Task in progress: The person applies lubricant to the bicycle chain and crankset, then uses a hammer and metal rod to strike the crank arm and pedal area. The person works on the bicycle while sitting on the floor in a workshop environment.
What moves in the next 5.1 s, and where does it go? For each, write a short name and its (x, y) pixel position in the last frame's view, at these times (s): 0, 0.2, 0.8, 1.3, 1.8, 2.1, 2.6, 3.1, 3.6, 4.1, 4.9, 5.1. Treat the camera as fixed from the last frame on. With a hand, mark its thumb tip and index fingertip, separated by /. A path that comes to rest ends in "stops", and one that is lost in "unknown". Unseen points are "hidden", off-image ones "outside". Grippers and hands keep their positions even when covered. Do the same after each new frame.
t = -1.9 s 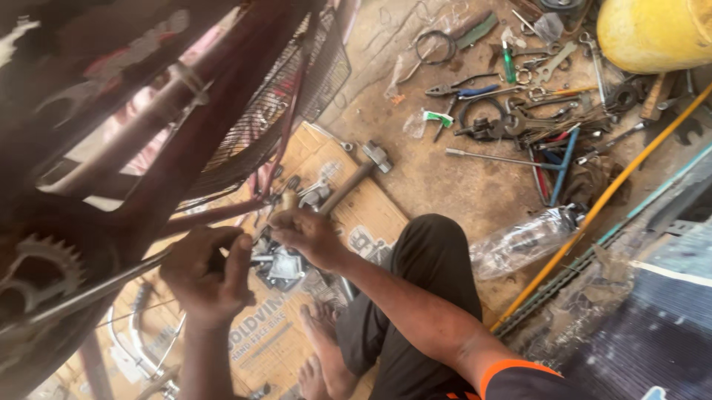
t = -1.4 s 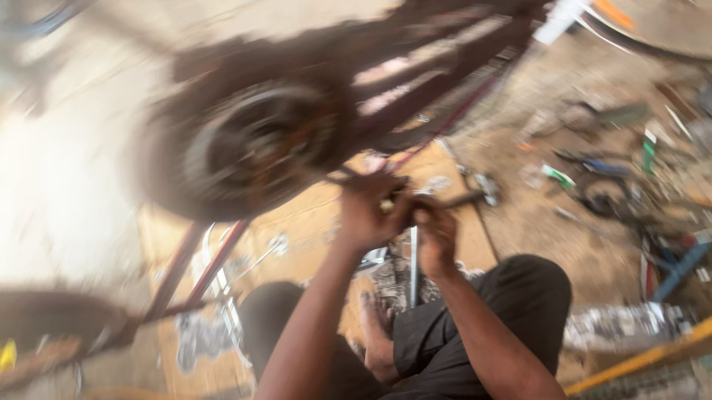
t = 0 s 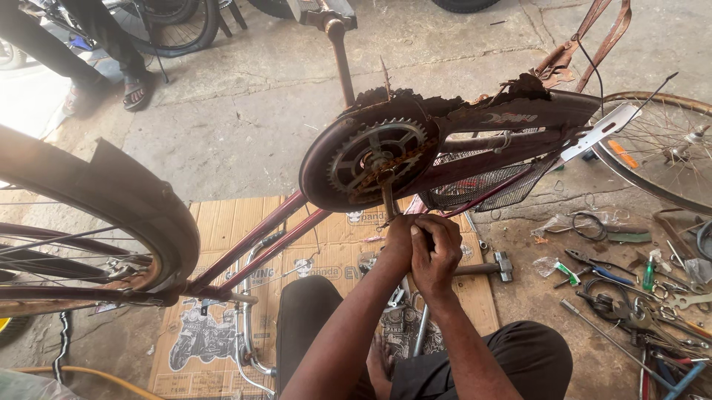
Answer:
left hand: (421, 238)/(421, 236) (420, 241)/(419, 238) (419, 241)/(415, 238) (419, 237)/(418, 237) (329, 205)/(305, 196) (333, 141)/(327, 141) (334, 154)/(325, 142) (332, 156)/(322, 143) (327, 155)/(322, 141) (286, 180)/(298, 178) (308, 195)/(314, 179) (306, 209)/(313, 182)
right hand: (415, 227)/(418, 222) (415, 228)/(418, 223) (415, 228)/(418, 223) (412, 229)/(415, 223) (407, 257)/(409, 241) (380, 237)/(390, 221) (421, 231)/(432, 218) (374, 254)/(382, 238) (389, 245)/(397, 226) (393, 243)/(401, 232) stops

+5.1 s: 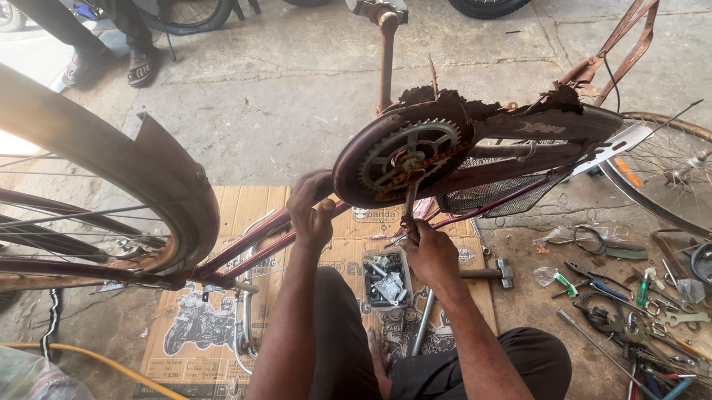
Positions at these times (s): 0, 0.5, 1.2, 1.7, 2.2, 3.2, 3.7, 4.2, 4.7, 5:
crankset with pedal: (412, 159) (408, 157) (401, 156) (400, 156) (402, 158) (395, 158) (395, 159) (395, 159) (398, 158) (403, 162)
left hand: (328, 202)/(332, 175) (360, 164)/(361, 145) (353, 164)/(348, 154) (346, 176)/(347, 156) (345, 184)/(347, 154) stops
right hand: (403, 241)/(410, 229) (405, 236)/(410, 228) (398, 239)/(403, 227) (401, 239)/(404, 226) (400, 240)/(405, 221) (421, 231)/(433, 217) (384, 245)/(393, 232) (393, 243)/(401, 226) (491, 200)/(508, 177) (403, 249)/(403, 234)

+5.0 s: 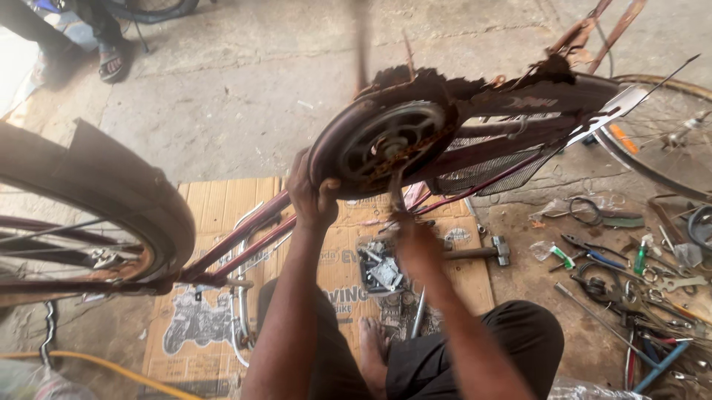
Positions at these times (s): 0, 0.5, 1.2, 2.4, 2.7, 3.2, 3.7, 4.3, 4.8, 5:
crankset with pedal: (390, 144) (395, 144) (392, 141) (394, 139) (385, 139) (390, 138) (393, 141) (377, 144) (375, 139) (375, 137)
left hand: (329, 179)/(327, 145) (335, 178)/(329, 142) (334, 174)/(325, 140) (306, 147)/(315, 145) (307, 144)/(313, 140) (303, 148)/(311, 148) (309, 149)/(315, 149) (310, 150)/(306, 151) stops
right hand: (395, 235)/(395, 220) (443, 210)/(455, 199) (414, 220)/(422, 210) (439, 229)/(434, 221) (531, 137)/(534, 126) (378, 264)/(371, 245) (435, 233)/(429, 232) (390, 250)/(390, 245) (420, 235)/(420, 231) (417, 237)/(417, 233)

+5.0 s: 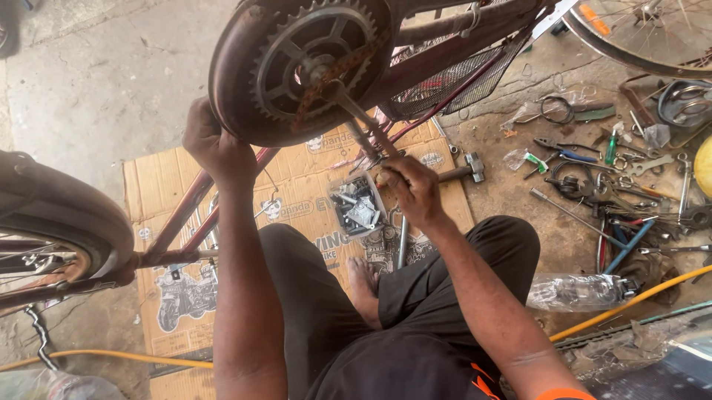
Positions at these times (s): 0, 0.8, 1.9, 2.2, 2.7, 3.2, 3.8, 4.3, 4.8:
maroon bicycle: (356, 64) (362, 66) (363, 65) (361, 67) (361, 68) (361, 66) (363, 66) (364, 66) (368, 56)
left hand: (237, 96)/(236, 99) (240, 96)/(238, 98) (235, 97)/(239, 99) (234, 97)/(238, 99) (234, 96)/(237, 100) (235, 97)/(236, 100) (236, 97)/(238, 101) (237, 97)/(239, 99) (246, 91)/(252, 94)
right hand: (384, 172)/(383, 167) (369, 184)/(368, 176) (365, 185)/(364, 179) (363, 188)/(362, 179) (362, 188)/(362, 180) (362, 188)/(360, 180) (362, 188)/(361, 181) (363, 187)/(361, 179) (360, 160)/(374, 154)

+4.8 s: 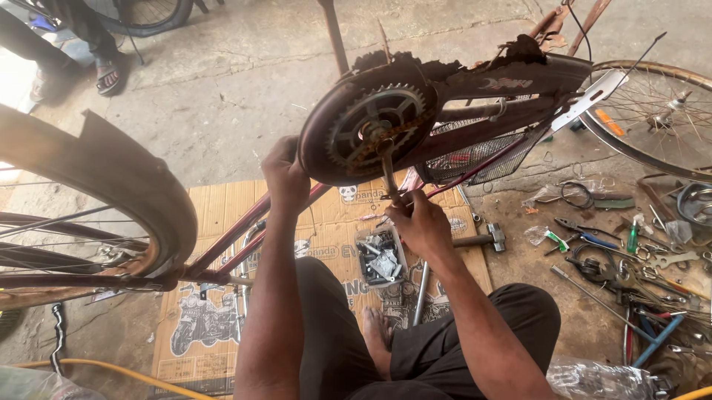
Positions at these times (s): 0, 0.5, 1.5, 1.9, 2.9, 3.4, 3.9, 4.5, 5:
maroon bicycle: (412, 128) (430, 156) (453, 269) (447, 271) (383, 175) (397, 164) (400, 161) (407, 155) (410, 144)
crankset with pedal: (376, 131) (379, 136) (376, 114) stops
left hand: (309, 142)/(312, 145) (334, 186)/(328, 175) (285, 272)/(276, 255) (284, 263)/(276, 245) (346, 135)/(336, 164) (339, 110)/(332, 139) (381, 120)/(362, 133) (381, 111)/(370, 122) (394, 92)/(385, 68)
right hand: (391, 213)/(404, 210) (414, 219)/(425, 209) (404, 300)/(414, 291) (389, 272)/(400, 267) (363, 181)/(371, 170) (424, 190)/(422, 187) (471, 178)/(472, 185) (423, 236)/(437, 229) (553, 204)/(558, 202)

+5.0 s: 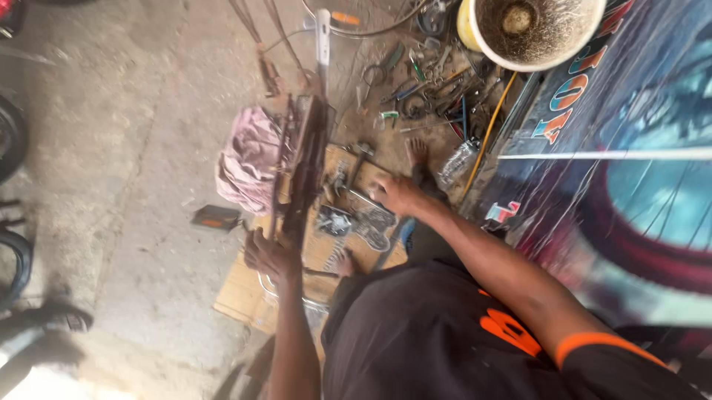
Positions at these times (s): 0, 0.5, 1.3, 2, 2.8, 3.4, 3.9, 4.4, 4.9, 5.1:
maroon bicycle: (291, 200) (299, 123) stops
blue-handled pliers: (405, 92) (405, 92) (396, 107) (407, 147) (395, 129) (394, 131) (390, 135) (384, 147) (407, 103) (445, 45)
pink bucket with white inside: (534, 24) (534, 24) (534, 24) (534, 24) (519, 25) (404, 113) (421, 126) (417, 100) (391, 97) (391, 97)
left hand: (276, 230)/(260, 225) (383, 162)/(375, 159) (443, 162)/(445, 165) (412, 137)/(406, 138) (393, 117)/(399, 119) (392, 116)/(399, 123) (396, 134)/(404, 130) (405, 130)/(400, 132) (424, 69)/(418, 80) (466, 12)/(456, 16)
right hand: (370, 194)/(371, 183) (405, 123)/(406, 115) (398, 106)/(392, 94) (404, 114)/(408, 113) (518, 51)/(510, 58) (434, 119)/(436, 136) (445, 124)/(450, 144) (450, 102)/(454, 100) (514, 78)/(516, 86) (562, 6)/(579, 4)

